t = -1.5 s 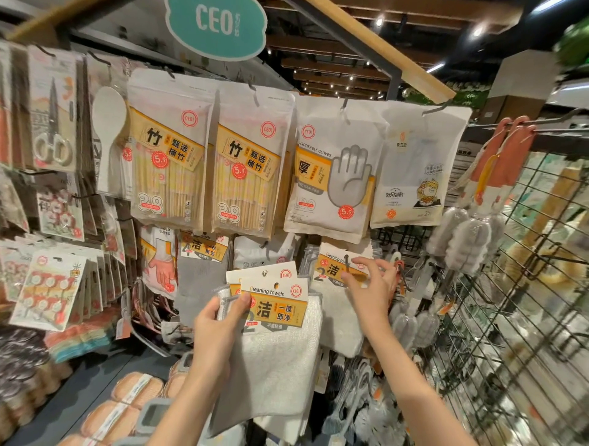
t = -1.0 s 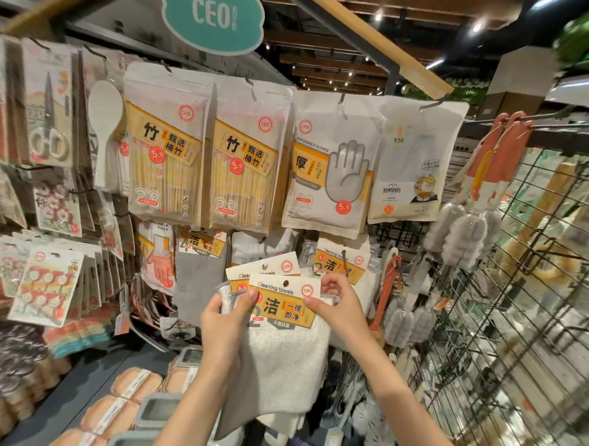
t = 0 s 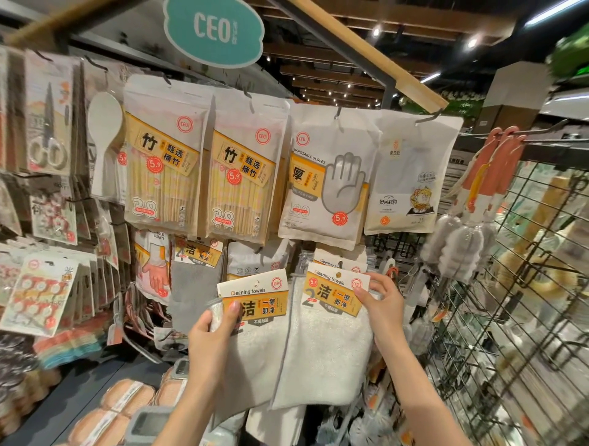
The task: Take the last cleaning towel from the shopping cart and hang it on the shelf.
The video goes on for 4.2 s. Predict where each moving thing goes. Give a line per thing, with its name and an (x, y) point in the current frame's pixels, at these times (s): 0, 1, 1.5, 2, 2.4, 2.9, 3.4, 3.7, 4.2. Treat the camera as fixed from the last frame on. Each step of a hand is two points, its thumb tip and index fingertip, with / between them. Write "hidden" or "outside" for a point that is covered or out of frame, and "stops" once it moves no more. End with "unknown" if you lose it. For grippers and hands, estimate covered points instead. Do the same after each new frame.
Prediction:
white cleaning towel pack: (327, 338) (333, 309) (333, 308) (333, 308) (349, 275) (349, 275) (349, 275) hidden hidden
white cleaning towel pack: (253, 345) (259, 343) (259, 342) (262, 348) (272, 341) (273, 333) (290, 339) (323, 327) (332, 318)
white cleaning towel pack: hidden hidden hidden hidden hidden hidden (257, 271) (256, 322) (258, 314)
left hand: (235, 305)/(239, 307) (231, 306)/(237, 309) (230, 305)/(237, 307) (239, 307)/(244, 306) (247, 300)/(252, 299) (251, 293)/(255, 293) (261, 292)/(257, 284) (255, 294)/(255, 281) (246, 289)/(246, 275)
right hand: (354, 289)/(364, 274) (352, 273)/(361, 272) (351, 270)/(357, 267) (351, 285)/(352, 280) (316, 283)/(310, 277) (290, 290)/(304, 270) (314, 290)/(327, 280) (345, 282)/(350, 260) (358, 280)/(361, 263)

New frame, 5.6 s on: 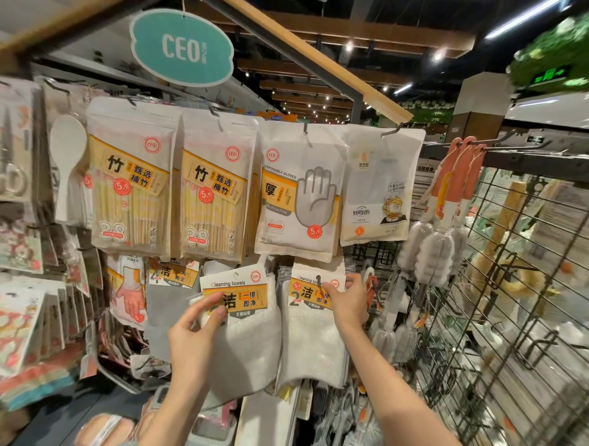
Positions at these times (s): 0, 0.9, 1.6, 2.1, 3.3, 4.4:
white cleaning towel pack: (315, 324) (319, 323) (313, 270) (313, 270) hidden hidden
white cleaning towel pack: (241, 333) (254, 340) (284, 351) (313, 338) (314, 329) (317, 314)
left hand: (225, 306)/(225, 294) (236, 309)/(237, 296) (264, 312)/(262, 296) (297, 310)/(301, 291) (299, 312)/(309, 273) (306, 297)/(305, 263)
right hand: (323, 280)/(342, 279) (334, 293)/(341, 280) (301, 296)/(307, 275) (336, 296)/(340, 283) (330, 316)/(341, 276) (324, 299)/(339, 262)

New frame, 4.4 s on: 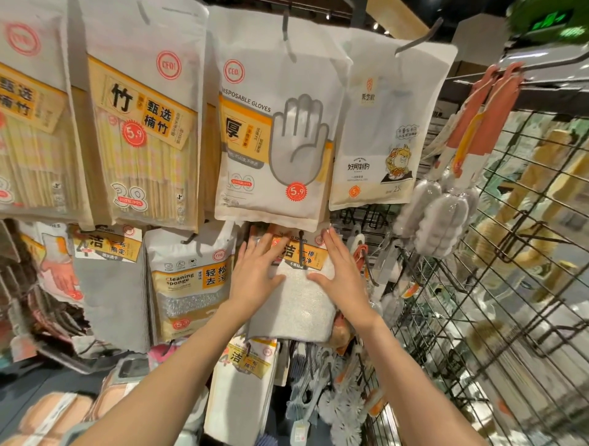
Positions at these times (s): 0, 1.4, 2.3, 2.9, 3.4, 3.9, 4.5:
white cleaning towel pack: (296, 290) (294, 276) (291, 267) stops
white cloth pack with orange-edged header: (241, 388) (241, 388) (241, 388) (251, 377) (251, 373) (251, 362) (252, 361)
left hand: (284, 270)/(284, 230) (284, 258)/(279, 233) (272, 344)/(263, 295) (252, 388)/(238, 336) (261, 378)/(246, 327) (262, 371)/(247, 321) (260, 370)/(248, 320)
right hand: (306, 273)/(325, 229) (304, 258)/(326, 220) (279, 338)/(291, 293) (257, 386)/(271, 340) (259, 375)/(273, 327) (260, 364)/(274, 321) (260, 364)/(275, 320)

